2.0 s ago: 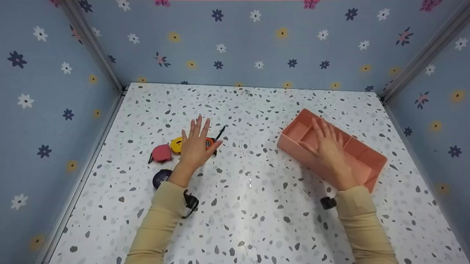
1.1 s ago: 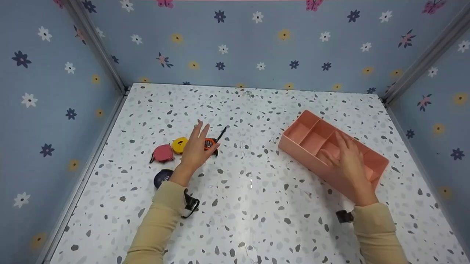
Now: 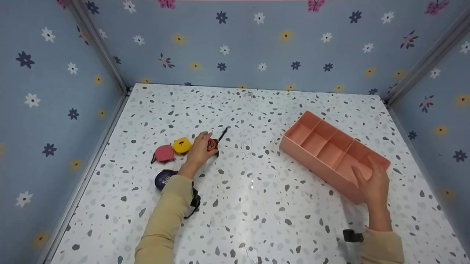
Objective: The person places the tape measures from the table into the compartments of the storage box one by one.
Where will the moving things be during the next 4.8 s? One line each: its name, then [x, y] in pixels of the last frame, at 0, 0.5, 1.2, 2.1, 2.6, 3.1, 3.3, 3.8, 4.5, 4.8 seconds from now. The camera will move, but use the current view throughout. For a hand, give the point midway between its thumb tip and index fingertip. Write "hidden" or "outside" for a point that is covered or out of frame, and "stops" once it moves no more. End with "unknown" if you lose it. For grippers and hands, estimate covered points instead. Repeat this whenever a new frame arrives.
pink storage box with compartments: [333, 156] [333, 156] [333, 156] [334, 157] [334, 157] [332, 155] [329, 154] [323, 152] [310, 149] [305, 148]
right hand: [355, 158] [365, 164] [376, 175] [371, 182] [372, 183] [369, 180] [367, 178] [361, 174] [349, 168] [343, 165]

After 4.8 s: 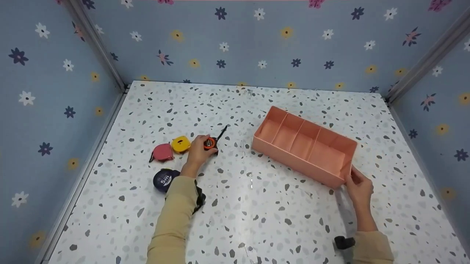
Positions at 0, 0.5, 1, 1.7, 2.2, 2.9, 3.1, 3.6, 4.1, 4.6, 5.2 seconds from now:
pink storage box with compartments: [305, 147] [295, 146] [286, 147] [277, 150] [273, 153] stops
orange and black tape measure: [210, 143] [210, 143] [210, 143] [210, 143] [210, 143] [210, 143] [209, 143] [209, 141] [209, 139] [212, 138] [221, 138]
right hand: [343, 164] [335, 162] [327, 161] [320, 160] stops

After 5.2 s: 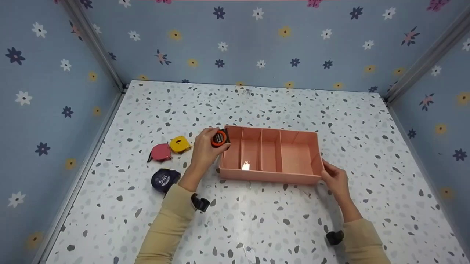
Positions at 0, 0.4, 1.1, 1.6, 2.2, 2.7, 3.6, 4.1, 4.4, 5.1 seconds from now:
orange and black tape measure: [220, 138] [226, 142] [231, 147] [233, 150] [233, 153] [233, 154] [233, 155] stops
left hand: [220, 132] [226, 135] [231, 142] [233, 145] [233, 148] [233, 151] [233, 153] [234, 155] stops

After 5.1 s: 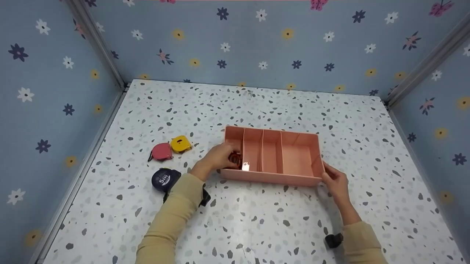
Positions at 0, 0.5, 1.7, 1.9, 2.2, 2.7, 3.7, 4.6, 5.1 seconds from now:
left hand: [235, 158] [232, 152] [218, 153] [212, 155] [200, 159] [183, 156] [166, 144] stops

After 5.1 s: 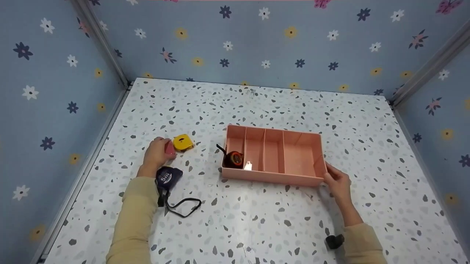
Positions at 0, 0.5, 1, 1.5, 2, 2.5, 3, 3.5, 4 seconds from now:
pink tape measure: [168, 148] [169, 145] [176, 142] [191, 144] [205, 146] [217, 148] [229, 149] [240, 150] [249, 152]
left hand: [167, 144] [168, 140] [176, 138] [190, 139] [205, 141] [217, 142] [230, 143] [240, 144] [250, 147]

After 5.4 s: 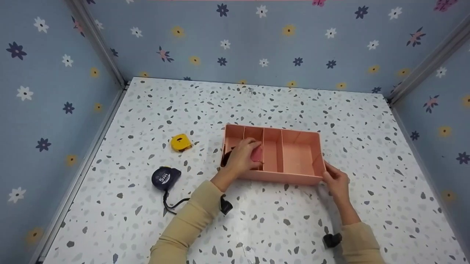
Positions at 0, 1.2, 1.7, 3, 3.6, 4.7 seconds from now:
left hand: [257, 149] [255, 152] [255, 153] [252, 159] [254, 149] [226, 135]

